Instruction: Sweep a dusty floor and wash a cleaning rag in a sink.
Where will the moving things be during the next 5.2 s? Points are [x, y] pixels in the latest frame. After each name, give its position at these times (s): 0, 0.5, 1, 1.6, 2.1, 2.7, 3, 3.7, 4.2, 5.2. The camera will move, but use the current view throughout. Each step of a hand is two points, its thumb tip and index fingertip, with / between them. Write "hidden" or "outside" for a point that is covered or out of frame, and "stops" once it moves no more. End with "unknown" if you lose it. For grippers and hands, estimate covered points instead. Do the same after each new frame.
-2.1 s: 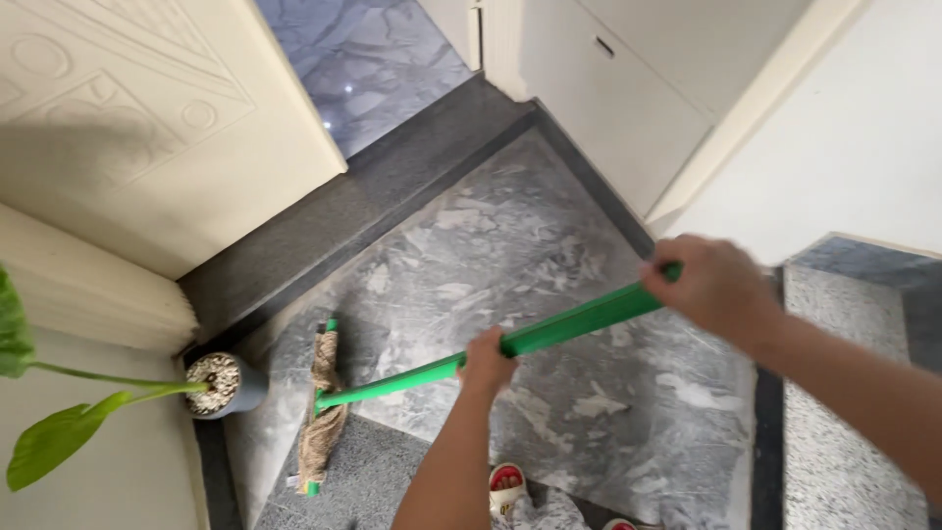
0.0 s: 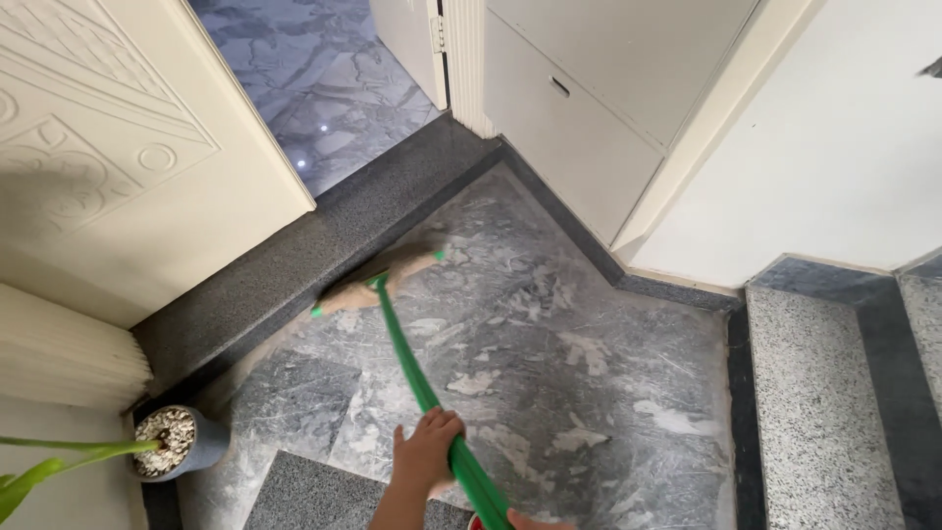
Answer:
green-handled floor wiper wrapped in a brown rag: [419, 386] [413, 421] [722, 421] outside [762, 499] outside outside outside [652, 423] [527, 469]
left hand: [453, 467]/[464, 441] [466, 457]/[464, 423] [831, 515]/[799, 462] outside outside outside outside outside [719, 488]/[719, 461] [595, 427]/[585, 407]

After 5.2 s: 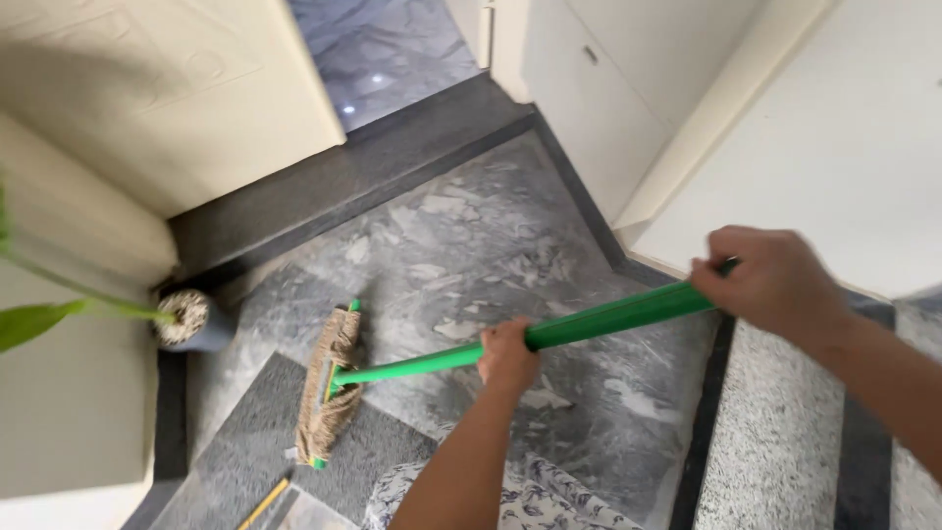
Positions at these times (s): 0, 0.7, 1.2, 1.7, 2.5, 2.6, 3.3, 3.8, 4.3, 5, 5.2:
green-handled floor wiper wrapped in a brown rag: [453, 358] [316, 418] [417, 396] [580, 323] [487, 349] [475, 349] [564, 373] [565, 430] [521, 318] [474, 404] [453, 396]
left hand: [530, 348]/[526, 331] [382, 420]/[386, 402] [503, 385]/[473, 367] [707, 285]/[680, 271] [552, 287]/[529, 272] [543, 297]/[524, 286] [614, 276]/[592, 281] [586, 342]/[569, 361] [577, 229]/[548, 237] [527, 309]/[488, 305] [496, 305]/[470, 300]
right hand: [686, 265]/[717, 280] [487, 349]/[512, 357] [620, 309]/[641, 315] [901, 148]/[923, 161] [657, 123]/[676, 119] [645, 119]/[666, 114] [651, 93]/[663, 84] [647, 180]/[659, 169] [626, 52]/[643, 41] [551, 151]/[562, 143] [508, 144]/[517, 138]

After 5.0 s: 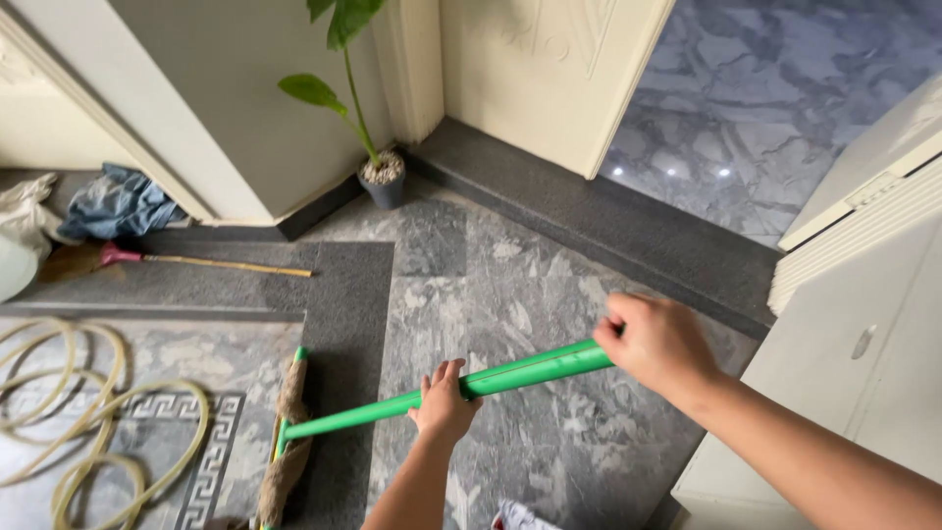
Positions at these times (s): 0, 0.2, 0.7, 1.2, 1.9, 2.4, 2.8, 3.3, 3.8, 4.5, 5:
green-handled floor wiper wrapped in a brown rag: [391, 406] [390, 383] [386, 320] [397, 158] [287, 62] [311, 82] [311, 82] [311, 82] [311, 82] hidden hidden
left hand: [479, 405]/[463, 365] [467, 372]/[459, 346] [447, 275]/[448, 259] [419, 141]/[399, 132] outside [270, 62]/[211, 30] [290, 201]/[224, 195] [217, 289]/[139, 302] [38, 314]/outside outside outside
right hand: [601, 322]/[619, 329] [570, 273]/[584, 279] [524, 135]/[540, 134] outside outside outside [277, 112]/[218, 94] [209, 128]/[153, 100] [103, 109]/[47, 76] outside outside

